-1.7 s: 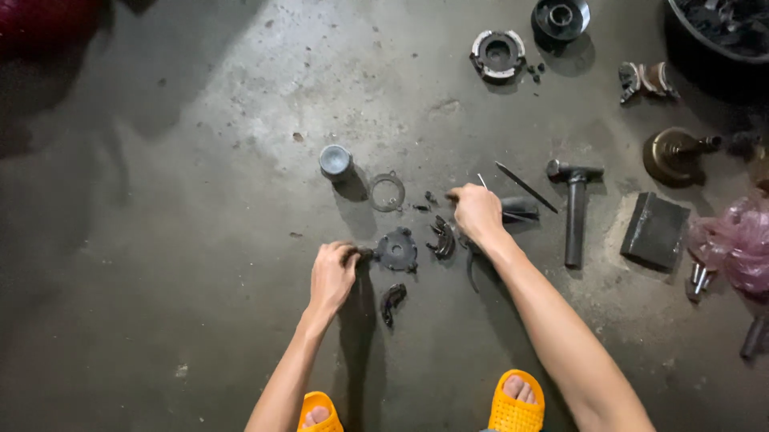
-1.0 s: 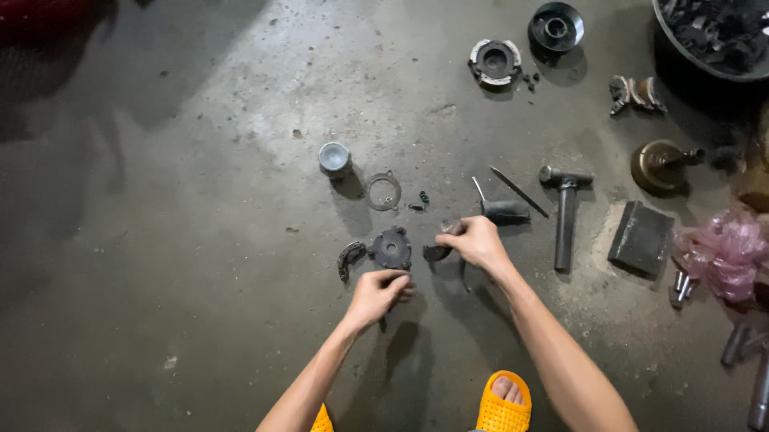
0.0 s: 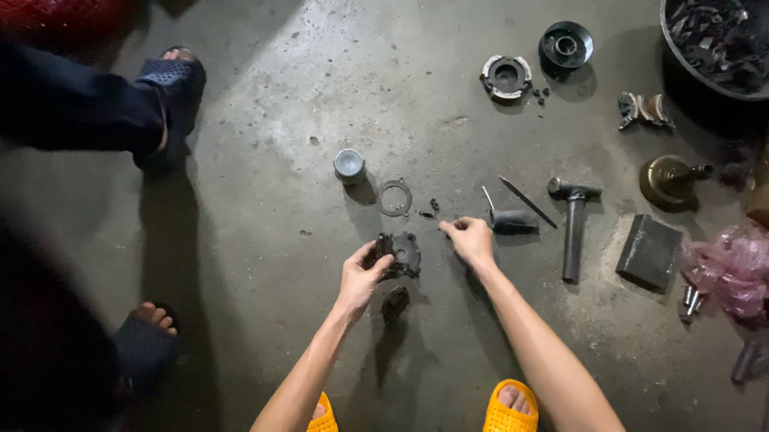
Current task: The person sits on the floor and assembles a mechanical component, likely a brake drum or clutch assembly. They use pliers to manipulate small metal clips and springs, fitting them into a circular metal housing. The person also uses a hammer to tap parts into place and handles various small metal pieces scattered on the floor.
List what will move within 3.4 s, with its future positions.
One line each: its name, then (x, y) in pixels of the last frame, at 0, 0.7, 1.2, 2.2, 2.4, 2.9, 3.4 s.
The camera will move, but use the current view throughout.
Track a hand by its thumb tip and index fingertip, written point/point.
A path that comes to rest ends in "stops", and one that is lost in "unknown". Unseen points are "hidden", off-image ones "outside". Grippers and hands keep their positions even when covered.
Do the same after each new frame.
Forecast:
worn black clutch shoe: (381, 250) (393, 260) (390, 258) (385, 251) (381, 248) (351, 253) (381, 258)
worn black clutch shoe: (394, 302) (394, 302) (394, 302) (394, 302) (394, 302) (394, 302) (438, 311)
thin metal rod: hidden hidden hidden hidden hidden (546, 288) (524, 265)
small dark spring: (442, 226) (458, 213) (470, 203) stops
left hand: (391, 258)/(385, 244) (403, 270)/(399, 256) (392, 259)/(391, 239) (398, 260)/(395, 249) (394, 256)/(388, 243) (362, 259)/(353, 250) (380, 269)/(371, 248)
right hand: (440, 228)/(447, 232) (425, 237)/(428, 233) (481, 239)/(491, 235) (413, 310)/(430, 310) (470, 230)/(476, 228) (473, 268)/(473, 265) (432, 323)/(443, 317)

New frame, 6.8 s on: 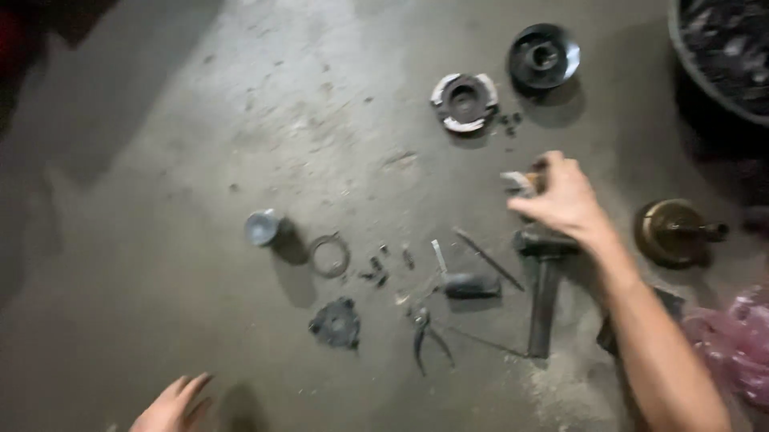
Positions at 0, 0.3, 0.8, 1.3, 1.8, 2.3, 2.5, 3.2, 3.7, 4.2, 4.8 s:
silver curved clutch shoe: (541, 172) (425, 169) (435, 245) outside (314, 370) (328, 430) outside outside (270, 396) stops
silver curved clutch shoe: (517, 184) (392, 191) (381, 235) (381, 235) (381, 235) (381, 235) (381, 235) (381, 235) (394, 208) (344, 368) (378, 368)
silver curved clutch shoe: (532, 179) (407, 184) (400, 236) stops
left hand: (216, 402)/(216, 375) (240, 415)/(241, 384) (257, 401)/(260, 369) (315, 392)/(306, 367) (313, 342)/(322, 347) (353, 389)/(354, 392) (347, 374)/(351, 367) (333, 331)/(330, 325) (322, 328)/(324, 318) (339, 331)/(356, 339) (315, 355)/(313, 339)
right hand: (508, 205)/(537, 169) (394, 201)/(424, 166) (454, 238)/(471, 201) (367, 364)/(367, 322) (377, 337)/(374, 331) (363, 395)/(356, 386) (374, 386)/(375, 379) (363, 375)/(356, 370) (419, 209)/(412, 192) (370, 352)/(374, 334) (381, 353)/(388, 346)

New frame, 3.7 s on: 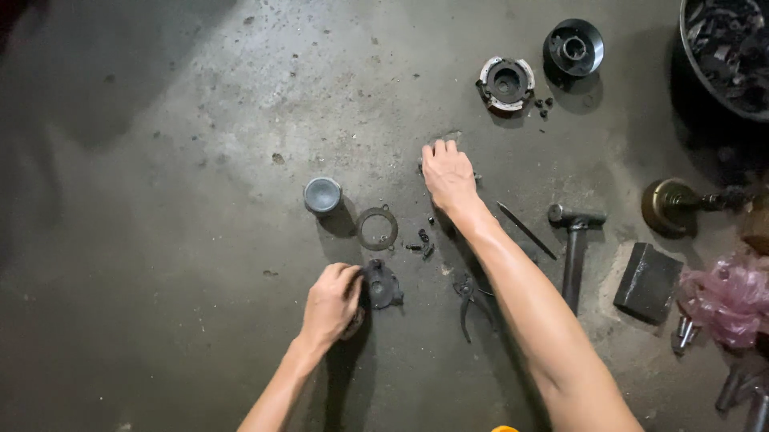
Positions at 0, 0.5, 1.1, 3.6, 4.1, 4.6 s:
silver curved clutch shoe: (425, 164) (416, 290) (425, 304) (400, 317) stops
silver curved clutch shoe: (453, 176) (453, 176) (453, 176) (452, 200) (451, 262) (428, 280)
left hand: (360, 280)/(361, 272) (385, 276)/(397, 285) (356, 305)/(351, 292) unknown
right hand: (437, 172)/(432, 156) (421, 289)/(428, 269) (415, 302)/(422, 293) (441, 208)/(453, 182) (437, 259)/(446, 252) (426, 285)/(426, 272)

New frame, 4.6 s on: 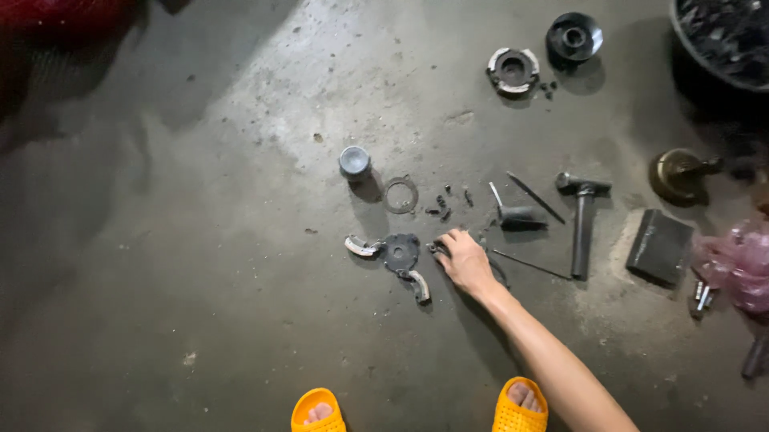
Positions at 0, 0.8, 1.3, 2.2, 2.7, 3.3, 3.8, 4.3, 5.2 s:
silver curved clutch shoe: (362, 247) (378, 246) (365, 235) stops
silver curved clutch shoe: (440, 248) (433, 251) (433, 251) (422, 242) (426, 247) (430, 253) (425, 245) (425, 241) hidden
right hand: (439, 256)/(439, 244) (436, 228)/(435, 227) (455, 201)/(452, 191) (408, 240)/(407, 231) (400, 232)/(404, 227) (419, 234)/(421, 231) (420, 267)/(420, 256) (418, 259)/(419, 250) (411, 250)/(411, 239)

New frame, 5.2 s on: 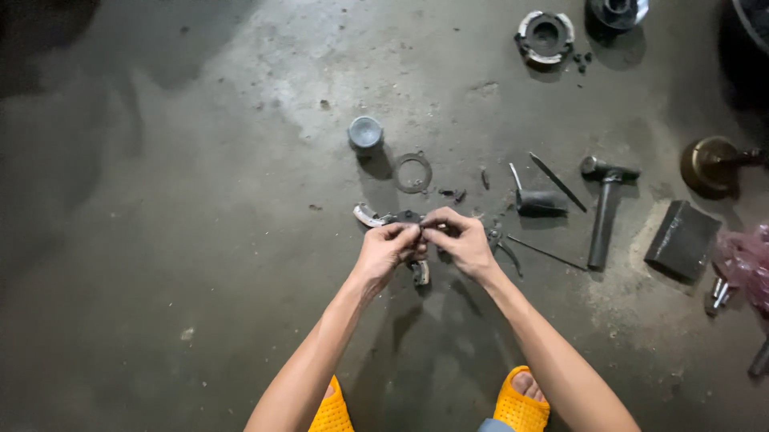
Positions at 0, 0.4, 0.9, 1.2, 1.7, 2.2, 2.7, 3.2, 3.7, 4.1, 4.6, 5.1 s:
round dark clutch plate: (408, 223) (403, 234) (396, 234) (401, 248) (403, 249) (404, 249) (408, 244) (404, 246) (403, 250) (406, 245) stops
silver curved clutch shoe: (369, 216) (369, 216) (365, 223) (375, 222) (384, 220) (393, 225) (383, 233) (381, 240) (381, 254) (394, 260) (409, 267) (410, 265)
silver curved clutch shoe: (421, 272) (421, 272) (421, 272) (421, 272) (421, 272) (421, 272) (421, 272) (421, 272) (421, 272) (435, 244) (433, 221) (431, 228)
silver curved clutch shoe: hidden hidden (434, 233) (414, 228) (411, 230) (426, 232) (416, 213) (414, 217) (405, 228) (407, 222) (392, 223) (392, 223)
left hand: (415, 228)/(417, 230) (362, 244)/(366, 245) (365, 241)/(353, 234) (379, 239)/(363, 217) (387, 236)/(377, 216) (388, 237)/(388, 216) (390, 244)/(375, 235) (380, 277)/(376, 226) (397, 281)/(376, 242) (393, 276)/(402, 218) (400, 278)/(386, 223) (400, 275)/(386, 224)
right hand: (423, 236)/(423, 224) (409, 232)/(407, 224) (391, 257)/(395, 257) (401, 240)/(407, 225) (403, 238)/(407, 215) (424, 245)/(436, 233) (428, 226)/(433, 216) (423, 229)/(429, 215) (427, 236)/(426, 214) (435, 253)/(447, 251) (421, 248)/(429, 239) (438, 236)/(446, 238)

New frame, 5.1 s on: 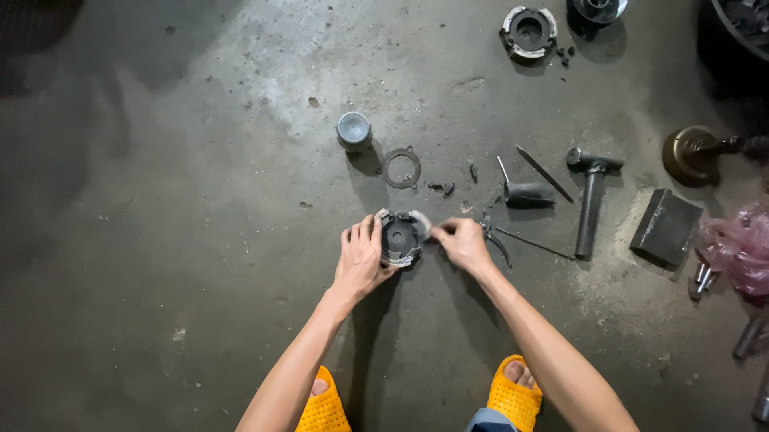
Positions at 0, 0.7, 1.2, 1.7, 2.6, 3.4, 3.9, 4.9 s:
round dark clutch plate: (399, 238) (391, 236) (401, 255) (427, 264) (374, 231) (394, 221) (394, 221) (405, 233)
silver curved clutch shoe: (401, 259) (390, 253) (390, 282) (409, 295) (363, 245) (396, 242) (396, 242) hidden
silver curved clutch shoe: (419, 221) (422, 247) (425, 278) (462, 278) hidden (414, 219) (414, 219) (419, 231)
silver curved clutch shoe: (382, 218) (380, 221) (387, 223) (406, 229) (361, 220) (383, 203) (383, 203) (383, 215)
small dark spring: (435, 186) (435, 186) (435, 186) (435, 186) (435, 186) (415, 215) (417, 226) hidden
left hand: (392, 270)/(376, 219) (360, 260)/(363, 213) (402, 309)/(366, 207) (434, 319)/(400, 217) (354, 267)/(336, 220) (399, 250)/(391, 220) (395, 247)/(395, 240) (406, 259)/(405, 207)
right hand: (428, 230)/(436, 231) (397, 261)/(390, 207) (439, 247)/(392, 214) (474, 249)/(433, 234) (364, 260)/(365, 206) (419, 223)/(418, 220) (418, 236)/(419, 232) (454, 192)/(467, 191)

